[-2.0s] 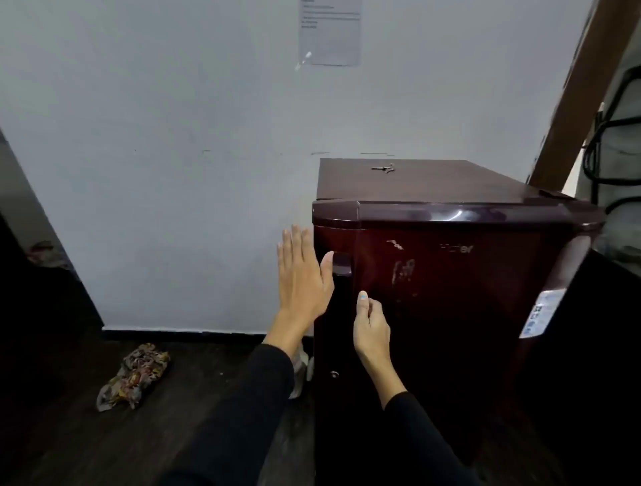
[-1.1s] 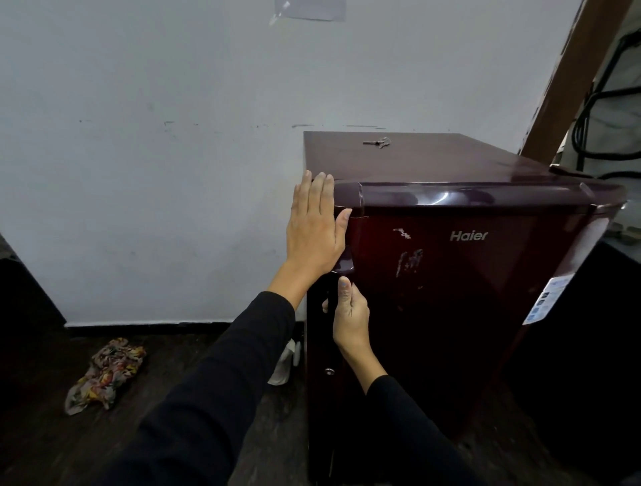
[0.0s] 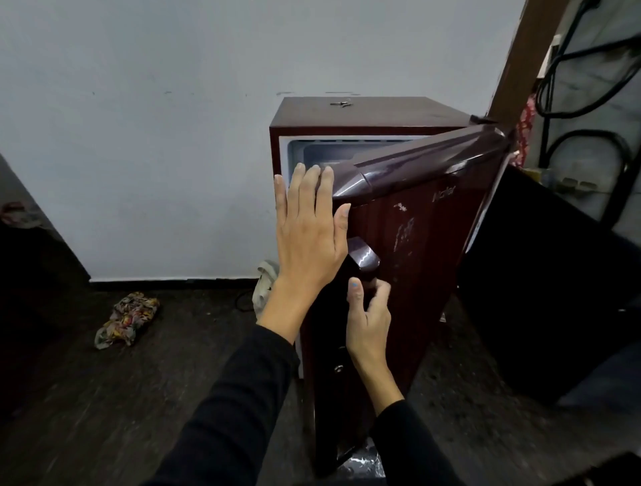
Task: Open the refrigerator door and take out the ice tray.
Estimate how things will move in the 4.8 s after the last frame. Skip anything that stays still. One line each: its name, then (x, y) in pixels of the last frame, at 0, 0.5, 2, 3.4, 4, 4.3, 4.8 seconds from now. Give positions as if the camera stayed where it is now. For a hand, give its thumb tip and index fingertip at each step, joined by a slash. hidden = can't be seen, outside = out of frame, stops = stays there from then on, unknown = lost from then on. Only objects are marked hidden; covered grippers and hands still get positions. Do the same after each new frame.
maroon refrigerator door: (406, 276) (437, 335) (476, 207) stops
white ice tray: hidden (354, 170) (354, 170) (354, 170) (354, 168) (354, 167) (373, 190)
left hand: (340, 199)/(324, 171) (407, 258)/(402, 213) (564, 310)/(562, 273) (337, 173)/(327, 171) (328, 169)/(319, 171) (323, 168)/(316, 167) (332, 191)/(328, 185)
right hand: (354, 280)/(357, 282) (540, 360)/(490, 339) (582, 326)/(636, 315) (390, 172)/(398, 172) (382, 167)/(388, 171) (386, 169)/(389, 167) (417, 197)/(423, 187)

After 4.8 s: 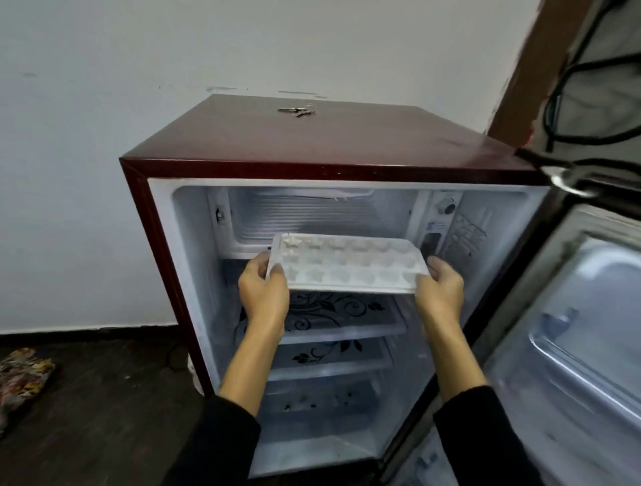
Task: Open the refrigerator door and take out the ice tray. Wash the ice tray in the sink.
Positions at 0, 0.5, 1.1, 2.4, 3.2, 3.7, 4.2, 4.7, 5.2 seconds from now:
white ice tray: (348, 264) outside hidden hidden hidden hidden hidden hidden hidden
left hand: (275, 266)/(269, 251) outside unknown
right hand: (422, 280)/(430, 257) outside unknown

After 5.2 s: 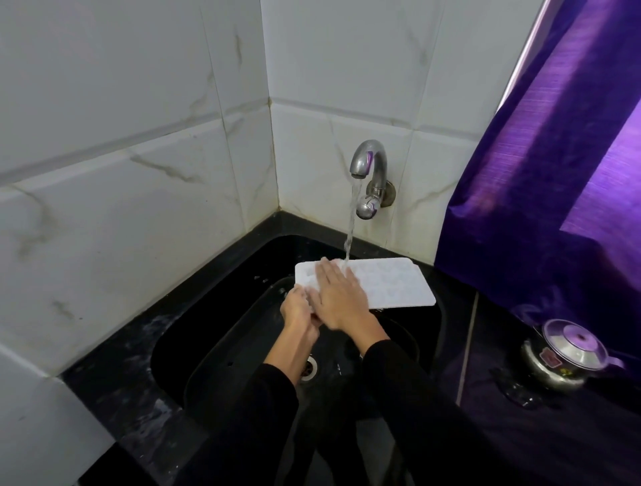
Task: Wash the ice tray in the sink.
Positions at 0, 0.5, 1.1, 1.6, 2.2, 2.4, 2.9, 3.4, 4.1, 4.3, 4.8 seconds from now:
white ice tray: (364, 284) (354, 298) (354, 291) (367, 283) (361, 290) (337, 293) (326, 306) (343, 306) (375, 300) (387, 301) (370, 294)
left hand: (304, 288)/(316, 287) (294, 295)/(306, 294) (295, 280)/(314, 304) (315, 281)/(325, 276) (305, 287)/(318, 279) (279, 289)/(291, 279) (248, 274)/(287, 304) (286, 297)/(290, 296) (316, 292)/(321, 292) (327, 288)/(335, 290) (316, 278)/(322, 286)
right hand: (308, 285)/(320, 258) (317, 294)/(333, 269) (359, 290)/(375, 286) (321, 282)/(326, 259) (309, 281)/(320, 260) (352, 283)/(369, 268) (358, 311)/(370, 297) (394, 291)/(398, 303) (440, 303)/(445, 299) (454, 310)/(459, 308) (433, 295)/(437, 293)

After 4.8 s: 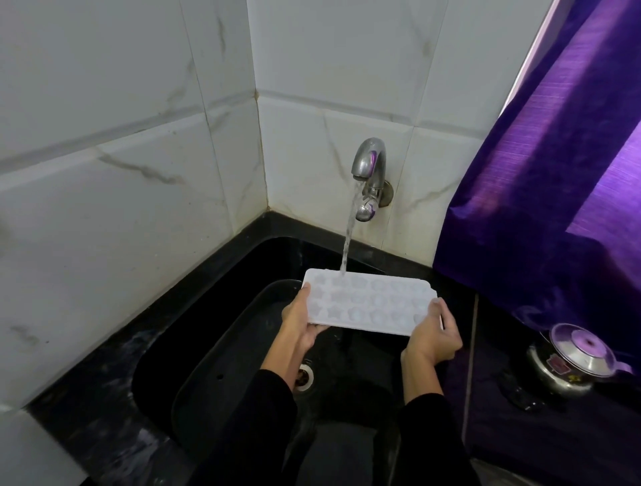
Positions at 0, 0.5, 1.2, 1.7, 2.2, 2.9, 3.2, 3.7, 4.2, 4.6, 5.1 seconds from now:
white ice tray: (370, 302) (323, 307) (289, 300) (309, 289) (338, 286) (349, 285) (343, 286) (328, 317) (319, 389) (320, 424) (334, 429)
left hand: (312, 286)/(319, 293) (262, 294)/(273, 302) (227, 295)/(237, 301) (250, 284)/(260, 291) (285, 275)/(292, 281) (296, 274)/(304, 280) (290, 276)/(296, 281) (258, 310)/(267, 316) (238, 380)/(257, 386) (229, 409)/(260, 428) (233, 413)/(267, 426)
right hand: (436, 301)/(440, 298) (388, 297)/(393, 295) (352, 283)/(356, 280) (372, 273)/(376, 269) (374, 212)/(374, 231) (359, 197)/(361, 213) (363, 197)/(357, 214) (392, 281)/(389, 307) (406, 361)/(391, 376) (414, 395)/(400, 404) (426, 413)/(392, 384)

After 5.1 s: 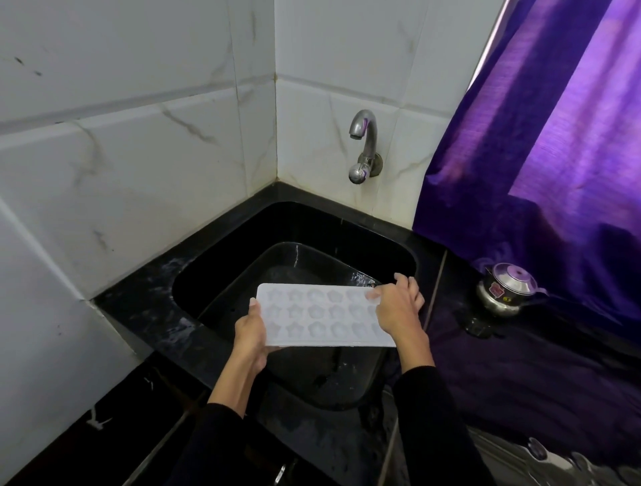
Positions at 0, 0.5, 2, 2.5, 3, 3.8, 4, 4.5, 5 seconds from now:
right hand: (394, 310)/(371, 294) (401, 307)/(369, 291) (387, 309)/(364, 300) (380, 307)/(349, 294) (379, 312)/(349, 302) (374, 312)/(347, 308) (369, 307)/(347, 291) (363, 310)/(328, 294) (355, 310)/(330, 296)

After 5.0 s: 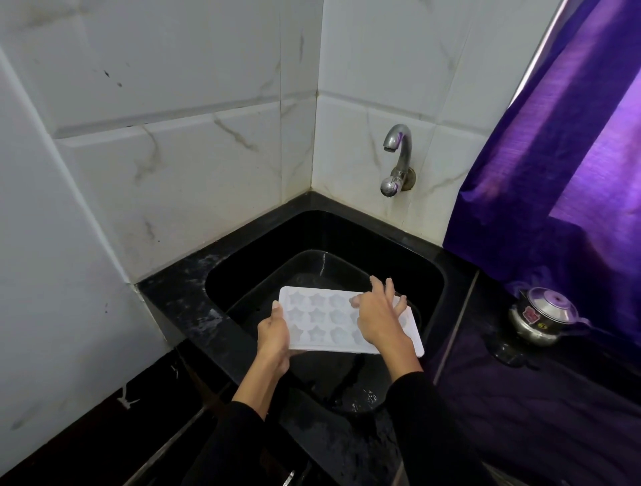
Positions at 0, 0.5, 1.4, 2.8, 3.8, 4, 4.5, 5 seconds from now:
right hand: (376, 319)/(352, 303) (379, 322)/(354, 318) (366, 323)/(334, 296) (348, 320)/(317, 298) (340, 312)/(312, 289) (326, 317)/(295, 295) (315, 321)/(292, 297) (368, 307)/(331, 284)

